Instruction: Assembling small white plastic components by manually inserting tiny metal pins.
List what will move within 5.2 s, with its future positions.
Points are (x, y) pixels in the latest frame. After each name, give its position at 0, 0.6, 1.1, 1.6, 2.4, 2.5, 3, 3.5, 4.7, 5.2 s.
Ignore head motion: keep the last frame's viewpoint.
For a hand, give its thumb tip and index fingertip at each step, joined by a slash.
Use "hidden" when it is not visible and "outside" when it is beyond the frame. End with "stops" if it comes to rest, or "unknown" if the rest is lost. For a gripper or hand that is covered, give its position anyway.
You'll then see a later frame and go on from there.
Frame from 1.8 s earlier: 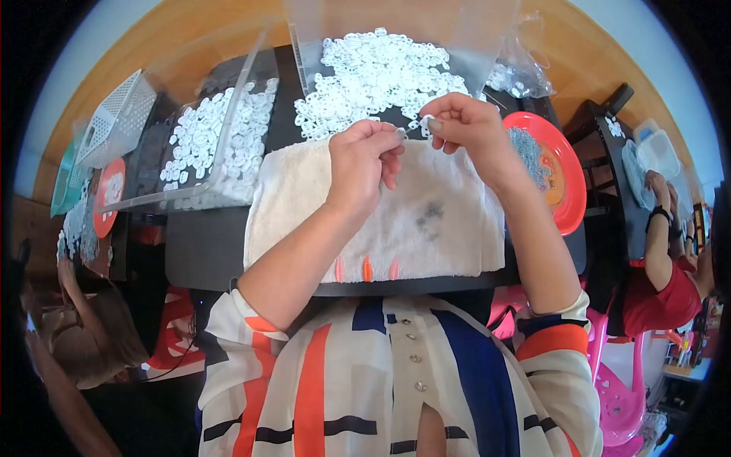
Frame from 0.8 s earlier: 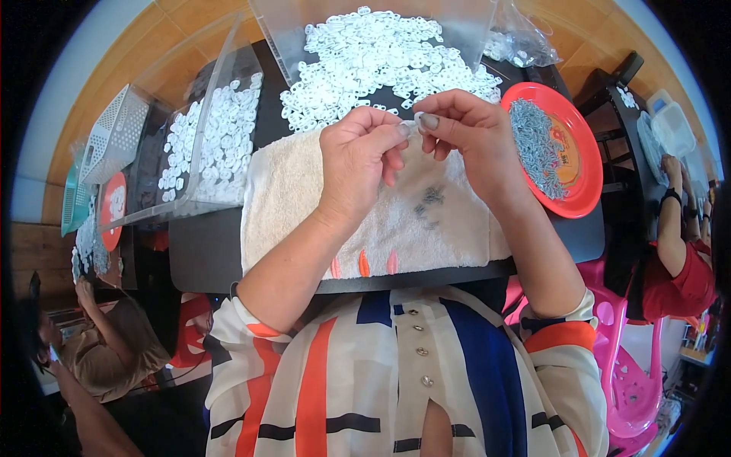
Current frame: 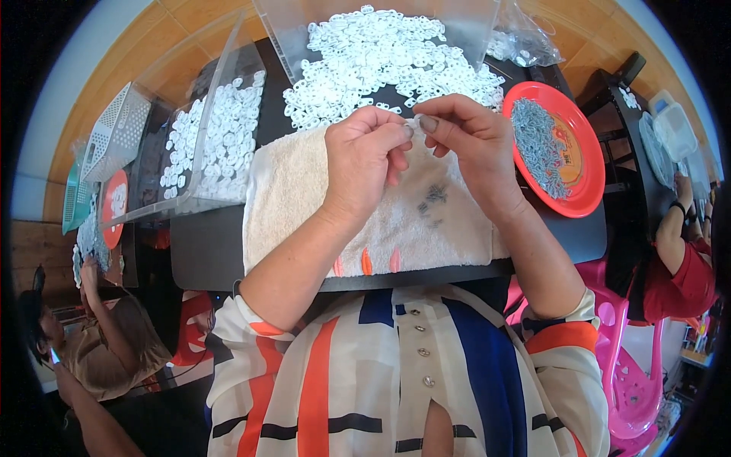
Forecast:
white plastic buckle frame: (417, 121) (416, 121) (412, 120) (415, 121) (426, 125) (424, 126) (429, 131) (427, 138) (423, 132) (427, 123)
small white plastic insert: (410, 125) (411, 127) (408, 126) (410, 128) (423, 131) (421, 131) (429, 138) (427, 144) (423, 137) (425, 126)
left hand: (405, 129)/(407, 130) (407, 127)/(410, 129) (403, 126)/(404, 128) (406, 126)/(408, 128) (426, 136)/(425, 117) (425, 136)/(425, 116) (437, 148)/(432, 118) (435, 154)/(427, 129) (431, 143)/(426, 127) (421, 137)/(419, 137)
right hand: (428, 122)/(418, 111) (429, 119)/(415, 112) (429, 119)/(418, 120) (428, 120)/(422, 125) (439, 120)/(435, 129) (437, 120)/(433, 131) (443, 122)/(439, 135) (440, 128)/(437, 144) (439, 124)/(434, 140) (442, 120)/(437, 129)

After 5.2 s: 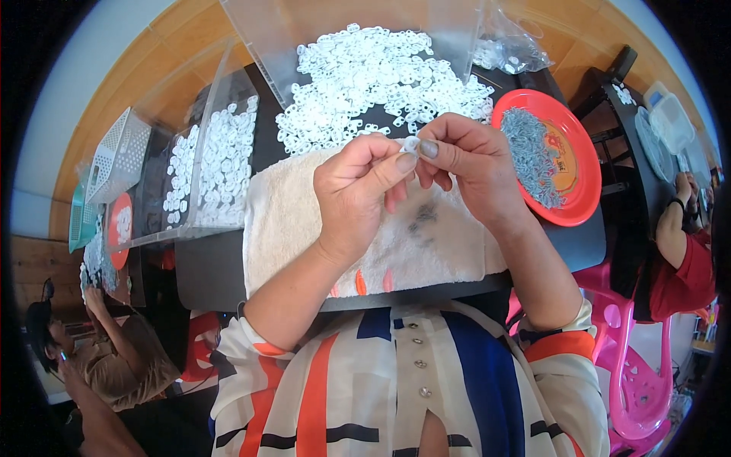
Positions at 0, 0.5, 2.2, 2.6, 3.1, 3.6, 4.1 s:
white plastic buckle frame: (411, 145) (417, 145) (412, 154) (406, 160) (408, 154) (408, 154) (340, 101)
small white plastic insert: (409, 149) (415, 152) (413, 160) (408, 164) (409, 160) (409, 160) (342, 104)
left hand: (405, 160)/(405, 160) (416, 160)/(407, 146) (419, 175)/(410, 138) (419, 180)/(408, 151) (416, 172)/(405, 142) (418, 173)/(409, 143) (391, 151)/(382, 127)
right hand: (425, 142)/(421, 151) (432, 137)/(425, 146) (425, 143)/(422, 157) (421, 148)/(420, 164) (426, 140)/(420, 156) (423, 144)/(418, 156) (355, 92)/(356, 96)

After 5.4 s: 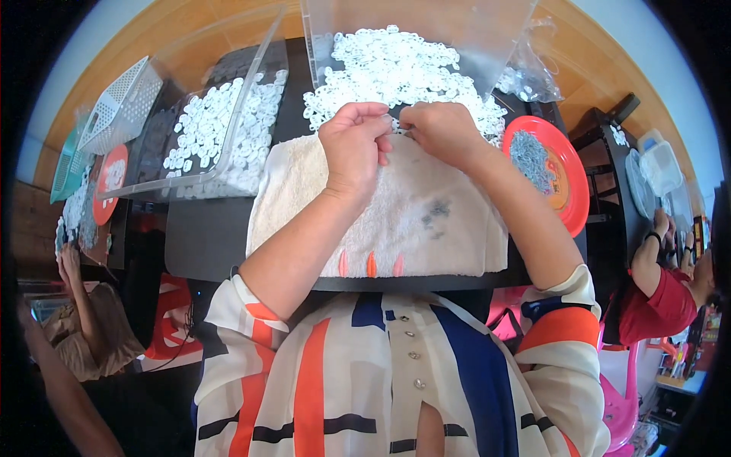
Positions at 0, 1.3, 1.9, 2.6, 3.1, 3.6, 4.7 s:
small white plastic insert: hidden (426, 133) (407, 124) (412, 133) (420, 136) stops
left hand: (386, 120)/(386, 111) (423, 128)/(421, 130) (402, 123)/(400, 124) (413, 135)/(414, 135) stops
right hand: (416, 132)/(412, 129) (428, 134)/(433, 128) (423, 159)/(422, 158) (428, 145)/(426, 139) (430, 143)/(425, 134) (440, 143)/(432, 133) (439, 138)/(433, 125)

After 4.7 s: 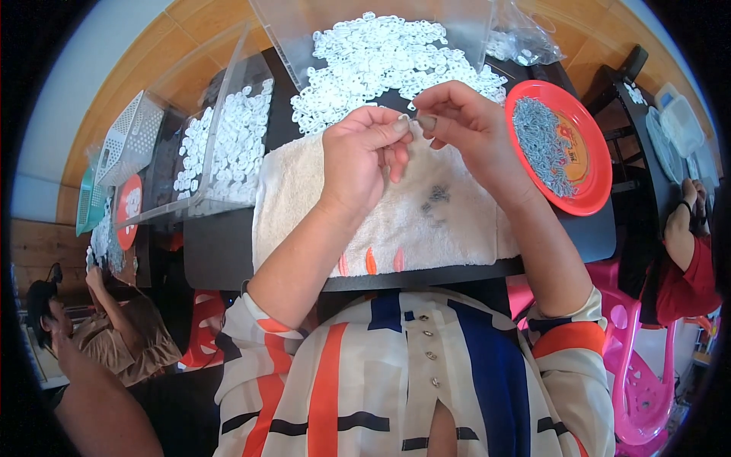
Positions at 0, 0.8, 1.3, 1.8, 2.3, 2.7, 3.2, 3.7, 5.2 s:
white plastic buckle frame: hidden hidden hidden hidden hidden hidden (429, 97) (442, 140) (414, 112)
right hand: (427, 118)/(419, 106) (422, 127)/(425, 126) (421, 119)/(417, 119) (424, 130)/(424, 124) (427, 113)/(427, 114) (436, 92)/(436, 88) (438, 98)/(434, 96) (457, 130)/(458, 126) (426, 113)/(418, 120)

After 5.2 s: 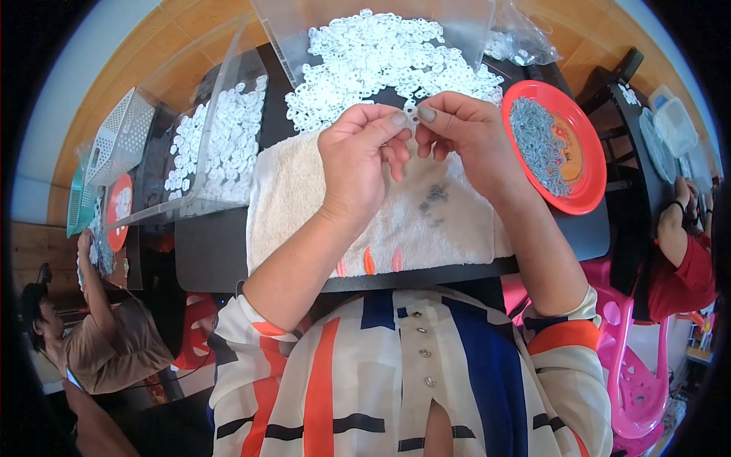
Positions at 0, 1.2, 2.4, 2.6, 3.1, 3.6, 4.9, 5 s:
small white plastic insert: (408, 119) (408, 118) (411, 117) (410, 119) (412, 117) (416, 122) (424, 136) (423, 140)
white plastic buckle frame: (411, 111) (410, 109) (413, 109) (414, 112) (415, 112) (418, 116) (423, 130) (422, 134)
left hand: (397, 117)/(400, 119) (397, 118)/(398, 118) (403, 121)/(404, 119) (401, 121)/(404, 120) (404, 120)/(405, 120) (417, 129)/(407, 117) (434, 149)/(425, 121) (433, 149)/(426, 124)
right hand: (424, 112)/(416, 119) (423, 112)/(415, 120) (427, 110)/(419, 118) (427, 114)/(421, 120) (427, 113)/(420, 120) (432, 112)/(421, 122) (435, 123)/(430, 138) (435, 125)/(430, 141)

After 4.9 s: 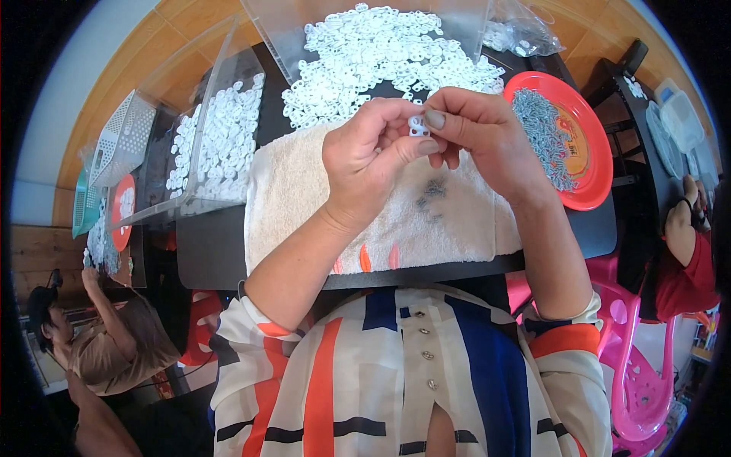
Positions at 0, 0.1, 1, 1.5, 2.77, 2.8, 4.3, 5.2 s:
small white plastic insert: (418, 129) (417, 133) (412, 135) (411, 113) (398, 113) (398, 113) (401, 116) (403, 117)
white plastic buckle frame: (417, 123) (416, 127) (411, 130) (415, 106) hidden hidden hidden hidden
left hand: (429, 142)/(419, 113) (428, 142)/(420, 117) (431, 153)/(419, 123) (406, 123)/(405, 118) (392, 122)/(392, 124) (393, 122)/(393, 125) (398, 121)/(400, 124) (401, 122)/(404, 126)
right hand: (429, 115)/(425, 131) (429, 117)/(425, 134) (427, 120)/(424, 140) (431, 106)/(423, 116) (429, 121)/(427, 117) (428, 118)/(426, 115) (421, 120)/(419, 117) (420, 120)/(419, 118)

